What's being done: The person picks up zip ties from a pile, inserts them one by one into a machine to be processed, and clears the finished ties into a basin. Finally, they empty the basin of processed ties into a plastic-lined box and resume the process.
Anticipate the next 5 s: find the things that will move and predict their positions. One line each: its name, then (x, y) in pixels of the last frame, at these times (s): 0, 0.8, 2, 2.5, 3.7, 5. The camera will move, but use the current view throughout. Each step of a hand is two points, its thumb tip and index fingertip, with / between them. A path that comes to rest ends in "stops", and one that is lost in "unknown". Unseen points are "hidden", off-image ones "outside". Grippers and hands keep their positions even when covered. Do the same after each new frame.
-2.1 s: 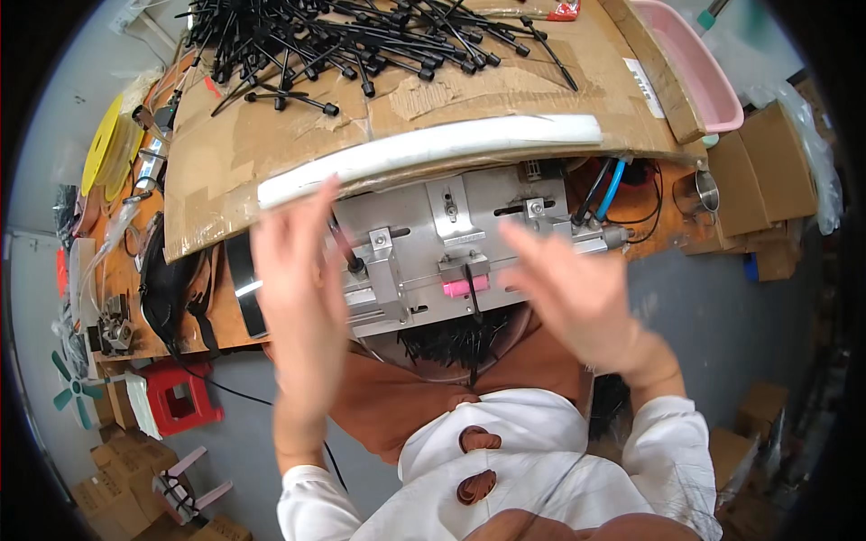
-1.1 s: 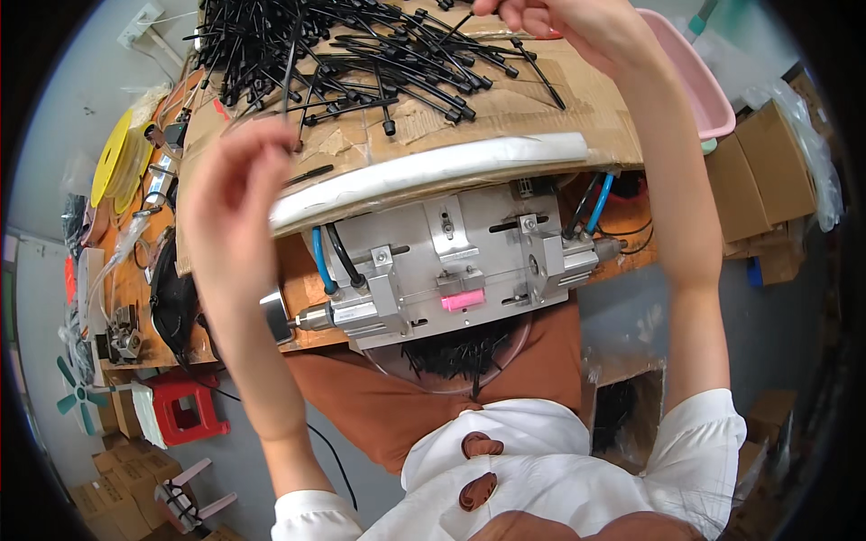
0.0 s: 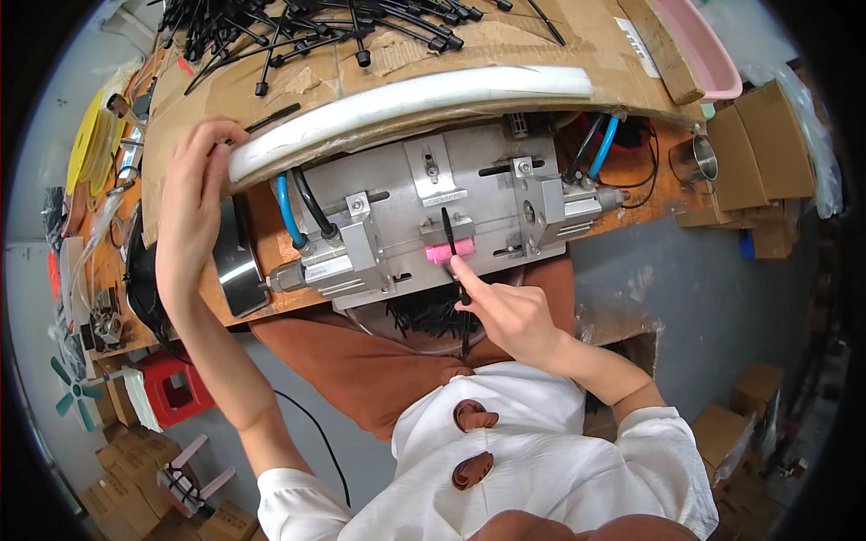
black zip tie: (264, 122) (455, 230) hidden hidden hidden hidden
black zip tie: hidden hidden outside (445, 232) hidden hidden
black zip tie: hidden hidden (380, 27) hidden (457, 270) hidden
black zip tie: hidden hidden (287, 64) (287, 64) (422, 219) hidden
black zip tie: hidden hidden hidden (430, 15) (430, 15) (449, 239)
black zip tie: hidden hidden hidden (268, 67) (268, 67) (340, 109)
left hand: (223, 146)/(235, 136) (462, 303)/(464, 247) (179, 27)/(216, 2) (445, 313)/(451, 253) (439, 306)/(440, 259) (364, 115)/(326, 101)
right hand: (468, 307)/(456, 260) outside (417, 14)/(422, 4) outside (459, 44)/(459, 23) (469, 296)/(455, 239)

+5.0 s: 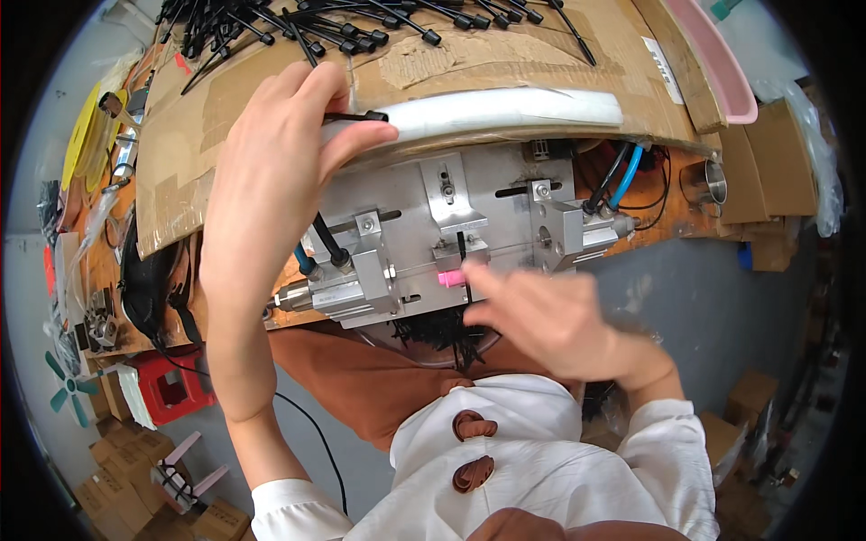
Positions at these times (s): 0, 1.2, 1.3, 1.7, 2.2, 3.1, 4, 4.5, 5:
black zip tie: (349, 118) (460, 280) hidden hidden hidden hidden hidden hidden hidden
black zip tie: (399, 16) (472, 260) (457, 257) (466, 287) hidden hidden hidden hidden hidden
black zip tie: hidden (301, 40) (302, 63) (395, 212) (414, 205) (462, 249) hidden hidden hidden
black zip tie: hidden hidden hidden (363, 139) (436, 240) (634, 142) (470, 270) hidden hidden
black zip tie: hidden hidden hidden hidden hidden hidden (416, 22) (387, 55) (429, 49)
black zip tie: hidden hidden hidden hidden hidden hidden hidden (427, 15) (493, 19)
left hand: (375, 125)/(334, 108) (320, 87)/(310, 51) (321, 81)/(314, 62) (406, 320)/(400, 245) (422, 300)/(421, 232) (461, 324)/(472, 268) (401, 279)/(393, 194) (365, 59)/(359, 48) (436, 49)/(420, 26)
right hand: (479, 317)/(469, 262) (489, 326)/(482, 283) (475, 321)/(464, 278) (511, 278)/(509, 217) (495, 259)/(487, 227) (682, 201)/(652, 157) (493, 322)/(477, 261) (492, 20)/(491, 14) outside

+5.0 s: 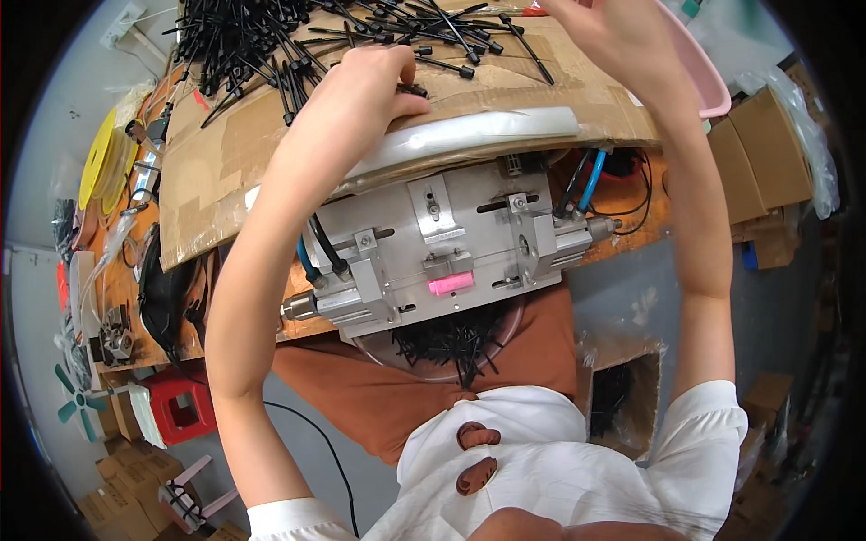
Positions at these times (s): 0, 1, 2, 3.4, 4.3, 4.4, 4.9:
black zip tie: (410, 89) (447, 266) hidden hidden hidden hidden hidden
black zip tie: (455, 60) (628, 101) (472, 346) hidden hidden hidden hidden
black zip tie: hidden (366, 91) (418, 255) hidden hidden hidden hidden
black zip tie: (433, 61) (433, 61) (383, 59) (450, 279) hidden hidden hidden
black zip tie: hidden hidden hidden (330, 154) (448, 269) (453, 279) (477, 317)
black zip tie: hidden hidden hidden (407, 72) (558, 219) (512, 317) (454, 274)
left hand: (417, 88)/(402, 68) (455, 332)/(455, 281) (429, 340)/(428, 280) (341, 223)/(333, 199) (461, 343)/(457, 285) (464, 354)/(461, 297) (478, 397)/(479, 341)
right hand: outside (662, 150)/(635, 120) (406, 21)/(402, 10) (437, 91)/(438, 44) (535, 300)/(538, 274) (508, 330)/(503, 294) (488, 335)/(481, 281)

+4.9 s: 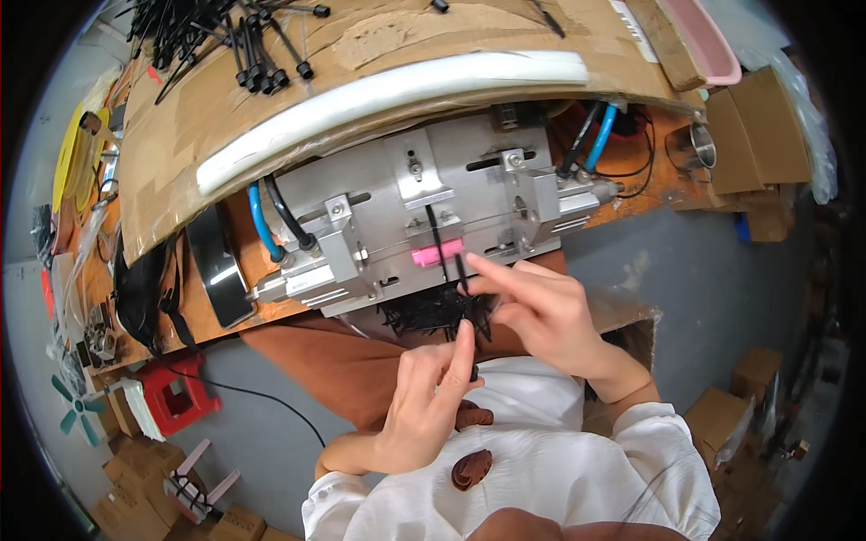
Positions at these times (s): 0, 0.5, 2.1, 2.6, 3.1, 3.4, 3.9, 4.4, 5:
black zip tie: hidden hidden (272, 64) (295, 4) (428, 240) (443, 233) hidden hidden hidden
black zip tie: hidden hidden hidden outside (544, 27) (578, 93) (715, 148) outside hidden
black zip tie: hidden hidden hidden hidden hidden hidden (297, 43) (306, 22) (281, 81)
left hand: (468, 376)/(467, 320) (547, 390)/(542, 395) (291, 95)/(286, 63) (287, 55)/(286, 27) (436, 309)/(431, 250) (445, 297)/(445, 246) (310, 97)/(304, 78) (303, 82)/(301, 64) (279, 159)/(269, 118)
right hand: (477, 310)/(468, 251) (719, 269)/(707, 268) outside outside (650, 46)/(592, 40) (561, 174)/(560, 132) (698, 156)/(709, 152) outside (725, 26)/(715, 10)

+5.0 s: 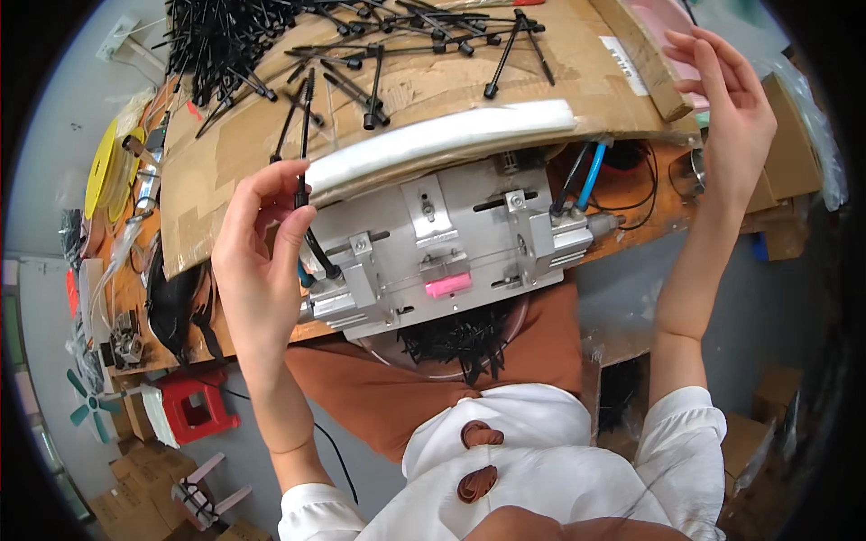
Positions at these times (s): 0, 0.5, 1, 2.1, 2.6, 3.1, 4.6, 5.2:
black zip tie: (306, 135) (305, 184) (446, 265) hidden hidden hidden hidden hidden
black zip tie: hidden (615, 54) (603, 110) (442, 285) hidden hidden hidden hidden
black zip tie: (375, 85) (375, 85) (375, 85) (322, 178) (443, 264) hidden hidden hidden
black zip tie: (503, 58) (503, 58) (503, 58) (503, 58) (556, 41) (446, 278) hidden hidden
black zip tie: hidden (280, 155) (280, 155) (280, 155) (280, 155) (295, 129) hidden hidden
black zip tie: (288, 119) (288, 119) (288, 119) (288, 119) (288, 119) hidden (287, 140) (447, 266)
left hand: (306, 203)/(296, 167) (349, 254)/(295, 166) (453, 337)/(450, 283) (342, 260)/(328, 186) (457, 334)/(454, 284) (314, 129)/(290, 116) (264, 182)/(274, 163) (452, 339)/(443, 286)
right hand: (702, 44)/(693, 28) (662, 90)/(630, 64) (642, 176)/(616, 140) (512, 232)/(483, 198) (551, 55)/(536, 27) (467, 336)/(450, 294) (468, 333)/(448, 298) (374, 85)/(355, 80)

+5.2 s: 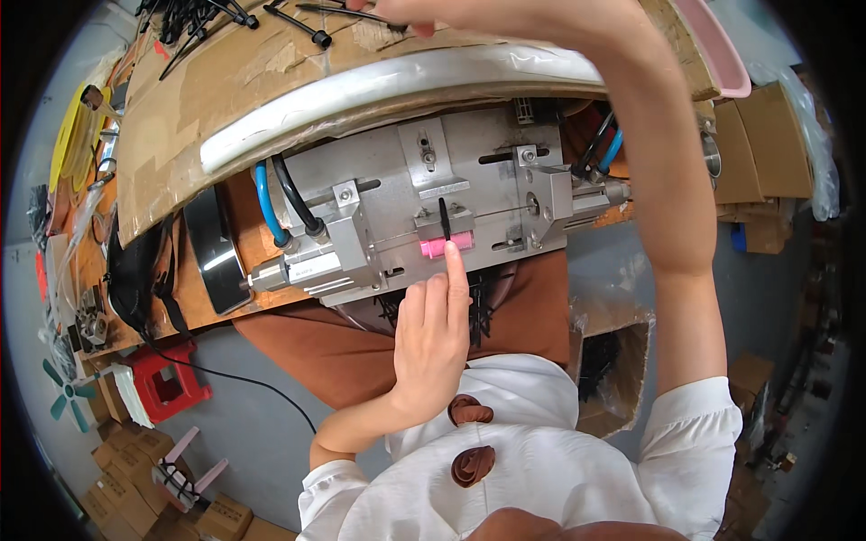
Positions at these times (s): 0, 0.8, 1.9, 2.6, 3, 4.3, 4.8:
black zip tie: (352, 15) (437, 235) hidden hidden hidden hidden hidden
black zip tie: (296, 23) (283, 60) (441, 261) hidden hidden hidden hidden
black zip tie: hidden (332, 33) (461, 236) hidden hidden hidden hidden
black zip tie: hidden (302, 14) (374, 27) (435, 230) (443, 225) (439, 259) hidden
black zip tie: hidden hidden hidden hidden hidden (272, 45) (297, 3)
black zip tie: hidden hidden hidden hidden hidden outside (373, 3)
left hand: (444, 305)/(439, 246) (302, 71)/(290, 58) (403, 45)/(382, 16) (446, 311)/(446, 256) (441, 302)/(452, 240) (263, 110)/(274, 85) (289, 57)/(306, 35)
right hand: (391, 6)/(362, 4) (452, 304)/(439, 257) (479, 300)/(469, 256) outside (616, 12)/outside outside outside

